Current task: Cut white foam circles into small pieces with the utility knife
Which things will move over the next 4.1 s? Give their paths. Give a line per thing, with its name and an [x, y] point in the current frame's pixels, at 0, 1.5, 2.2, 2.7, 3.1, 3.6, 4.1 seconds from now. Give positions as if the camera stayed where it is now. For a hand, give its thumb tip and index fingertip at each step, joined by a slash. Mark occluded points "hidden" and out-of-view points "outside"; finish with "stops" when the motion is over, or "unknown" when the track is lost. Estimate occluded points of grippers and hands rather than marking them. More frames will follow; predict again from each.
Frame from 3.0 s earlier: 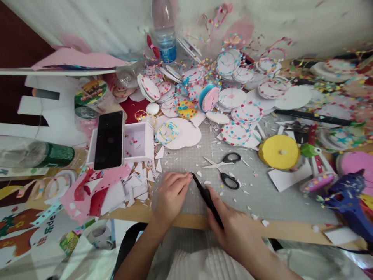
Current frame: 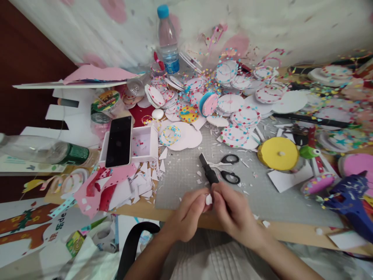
black utility knife: [212, 178] [212, 178] [212, 178] [217, 185] [216, 185] [220, 186] [222, 190]
small white and pink foam piece: [209, 200] [209, 198] [204, 190] [185, 177] [186, 178] [190, 174] [190, 173]
left hand: [205, 195]/[207, 213] [208, 199]/[207, 205] [203, 194]/[205, 189] [183, 180]/[185, 177] [186, 180]/[188, 177] [191, 176]/[192, 174] [190, 174]/[192, 176]
right hand: [212, 194]/[216, 210] [215, 196]/[219, 213] [214, 192]/[209, 195] [214, 191]/[214, 178] [223, 193]/[216, 180] [227, 186]/[219, 178] [225, 186]/[218, 179]

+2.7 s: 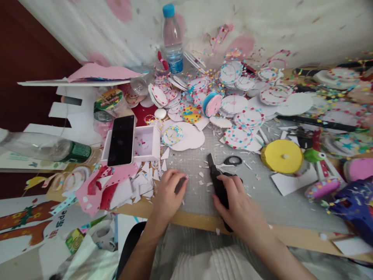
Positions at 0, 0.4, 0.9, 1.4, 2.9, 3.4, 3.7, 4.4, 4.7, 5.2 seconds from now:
black utility knife: [220, 187] [219, 186] [223, 187] [224, 191] [226, 198] [221, 191] [219, 188] [215, 188] [215, 194] [213, 195]
small white and pink foam piece: [187, 177] [188, 178] [192, 175] [192, 173] [191, 177] [189, 172] [193, 170] [191, 173] stops
left hand: [185, 180]/[187, 178] [188, 180]/[190, 178] [193, 177]/[194, 175] [192, 175]/[194, 176] [191, 178]/[192, 175] [189, 176]/[192, 168] [191, 174]/[193, 170] [191, 174]/[194, 172] [191, 176]/[194, 173] [187, 176]/[195, 175]
right hand: [216, 192]/[216, 180] [226, 195]/[219, 182] [230, 187]/[222, 180] [228, 188]/[220, 180] [226, 194]/[222, 182] [222, 192]/[220, 181] [221, 196]/[219, 180] [218, 197]/[213, 176] [218, 203]/[212, 179] [217, 204]/[210, 180]

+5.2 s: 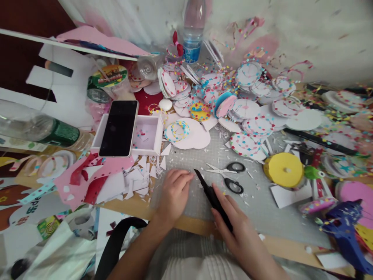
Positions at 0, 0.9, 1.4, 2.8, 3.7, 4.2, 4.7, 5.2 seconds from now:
black utility knife: [214, 201] [212, 199] [219, 198] [221, 193] stops
small white and pink foam piece: [193, 174] [192, 172] [193, 174] [212, 216] [214, 169] [214, 174] stops
left hand: [189, 177]/[196, 178] [188, 176]/[197, 176] [191, 176]/[196, 177] [216, 220]/[206, 231] [213, 173]/[210, 180] [214, 175]/[209, 180] [217, 178]/[211, 184] [213, 176]/[209, 182]
right hand: [216, 211]/[213, 184] [215, 208]/[210, 181] [221, 208]/[216, 183] [216, 218]/[224, 236] [217, 176]/[217, 184] [217, 177]/[220, 187] [217, 181]/[223, 189] [216, 181]/[221, 189]

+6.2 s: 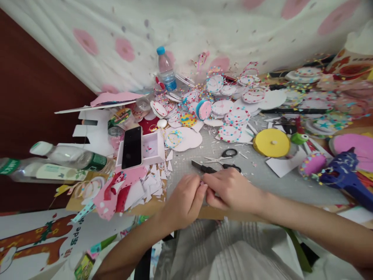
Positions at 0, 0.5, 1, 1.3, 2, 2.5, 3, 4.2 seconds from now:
black utility knife: [211, 172] [211, 172] [211, 172] [211, 172] [211, 172] [211, 172] [211, 172] [226, 152]
small white and pink foam piece: [202, 183] [203, 185] [204, 187] [201, 188] [210, 175] [213, 160] [195, 170] [200, 159]
left hand: [204, 186]/[204, 195] [208, 202]/[217, 208] [204, 187]/[204, 198] [203, 192]/[200, 194] [210, 178]/[208, 182] [215, 164]/[212, 165] [196, 170]/[198, 174] [201, 162]/[198, 161]
right hand: [207, 187]/[210, 194] [212, 206]/[215, 212] [212, 194]/[218, 205] [208, 192]/[216, 200] [212, 180]/[220, 183] [212, 157]/[223, 164] [217, 176]/[222, 183] [222, 151]/[220, 155]

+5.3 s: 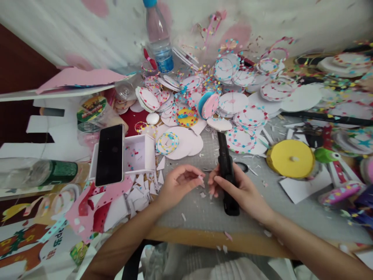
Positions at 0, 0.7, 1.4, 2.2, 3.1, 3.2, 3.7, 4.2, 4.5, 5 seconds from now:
black utility knife: [227, 174] [221, 179] [218, 180] [218, 179] [249, 170] [252, 169] [270, 196] [254, 201] [248, 197] [241, 193]
small white and pink foam piece: [201, 179] [195, 173] [192, 168] [193, 167] [188, 176] [190, 180] [188, 191] [188, 195] [185, 193] [185, 191]
left hand: [203, 181]/[200, 177] [199, 178]/[196, 170] [198, 179]/[196, 162] [196, 178]/[199, 163] [187, 176]/[183, 188] [188, 180]/[184, 191] [192, 195]/[188, 192] [188, 198]/[190, 194] [184, 197]/[191, 189] [182, 196]/[186, 190]
right hand: [216, 176]/[217, 173] [227, 186]/[219, 170] [225, 184]/[220, 173] [225, 184]/[220, 172] [238, 166]/[232, 162] [241, 164]/[235, 165] [241, 171]/[235, 179] [232, 173]/[230, 185] [231, 173]/[227, 184] [228, 175]/[224, 182]

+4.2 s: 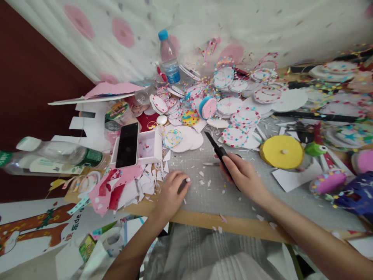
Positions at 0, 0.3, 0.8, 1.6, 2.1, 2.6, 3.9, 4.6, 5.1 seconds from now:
black utility knife: [224, 159] [223, 158] [222, 160] [206, 196] [204, 192] [201, 191] stops
left hand: [188, 182]/[190, 179] [184, 181]/[191, 175] [183, 181]/[187, 176] [184, 182]/[187, 177] [183, 179]/[186, 174] stops
right hand: [223, 157]/[223, 170] [222, 158]/[220, 169] [221, 160]/[218, 168] [211, 204]/[204, 178] [210, 200]/[201, 176] [208, 200]/[199, 175] [207, 200]/[197, 176] stops

